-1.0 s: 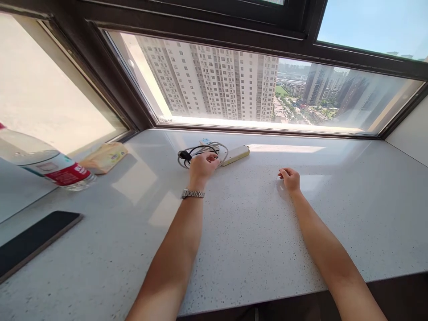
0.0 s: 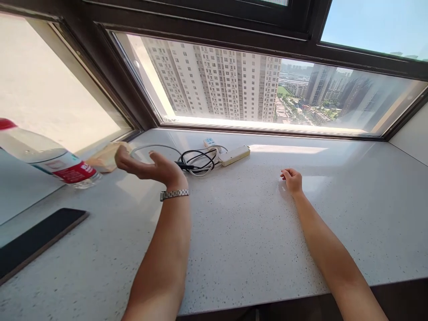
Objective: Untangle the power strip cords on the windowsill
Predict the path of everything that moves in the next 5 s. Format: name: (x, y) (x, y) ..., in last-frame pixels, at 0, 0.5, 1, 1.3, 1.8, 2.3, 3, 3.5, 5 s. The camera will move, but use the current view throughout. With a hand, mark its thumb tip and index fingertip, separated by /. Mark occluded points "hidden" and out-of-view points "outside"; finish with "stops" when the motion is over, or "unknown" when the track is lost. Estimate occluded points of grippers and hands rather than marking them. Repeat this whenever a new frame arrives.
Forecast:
left hand: (153, 158)/(129, 142) (193, 171)/(180, 161) (195, 157)/(191, 150) (199, 161)/(195, 157) unknown

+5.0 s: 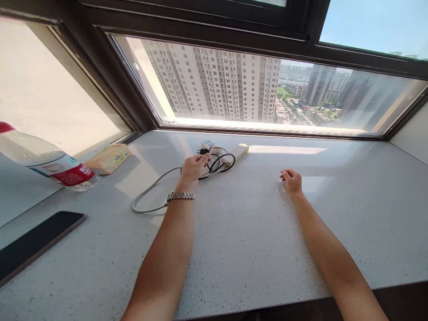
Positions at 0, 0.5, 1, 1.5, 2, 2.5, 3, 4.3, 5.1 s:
white power strip with grey cord: (209, 145) (209, 147) (210, 148) (211, 148) (211, 148) (221, 160) (217, 162) stops
left hand: (207, 150)/(206, 160) (133, 133)/(150, 150) (64, 106)/(118, 123) (19, 119)/(78, 108) (110, 103)/(153, 126) (201, 140)/(219, 149) (252, 178)/(253, 167) (254, 167)/(253, 165) (261, 162)/(260, 164)
right hand: (283, 171)/(280, 175) (283, 171)/(280, 175) (283, 171)/(280, 175) (247, 193)/(247, 188) (233, 228)/(225, 218) (308, 179)/(307, 175) (299, 179)/(299, 178) (315, 169)/(314, 171) (346, 174)/(344, 172)

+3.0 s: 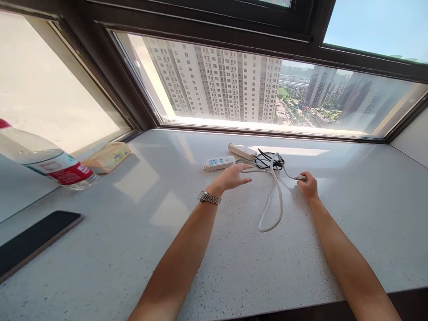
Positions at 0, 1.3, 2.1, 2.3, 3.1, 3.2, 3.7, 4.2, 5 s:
yellowish power strip with black cord: (242, 152) (245, 152) (240, 151) (245, 152) (215, 156) (212, 158) (257, 197) (269, 201) (275, 174)
white power strip with grey cord: (219, 163) (220, 163) (219, 162) (227, 163) (213, 167) (211, 169) (215, 172) (219, 173) (215, 172)
left hand: (253, 180)/(254, 168) (256, 168)/(255, 166) (264, 164)/(262, 165) (234, 142)/(230, 140) (112, 135)/(81, 123) (107, 138)/(74, 128) (131, 147)/(116, 137) (244, 170)/(244, 162) (275, 182)/(282, 168)
right hand: (300, 181)/(300, 180) (317, 171)/(315, 173) (348, 177)/(346, 175) (337, 163)/(334, 161) (292, 175)/(291, 183) (298, 174)/(297, 182) (348, 176)/(342, 181) (338, 174)/(335, 177) (346, 176)/(341, 190)

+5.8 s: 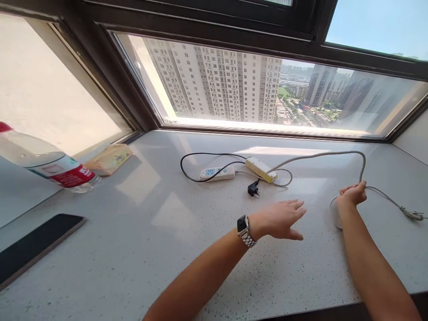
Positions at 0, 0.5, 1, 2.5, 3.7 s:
yellowish power strip with black cord: (261, 170) (261, 170) (256, 165) (195, 155) (195, 155)
white power strip with grey cord: (217, 174) (212, 174) (221, 174) (253, 160) (251, 163)
left hand: (301, 240)/(309, 213) (247, 173)/(249, 161) (273, 179)/(278, 180) (224, 188)/(226, 178) (306, 179)/(305, 184)
right hand: (363, 179)/(354, 188) (314, 179)/(312, 175) (276, 195)/(281, 202) (280, 211)/(287, 218) (284, 196)/(261, 202)

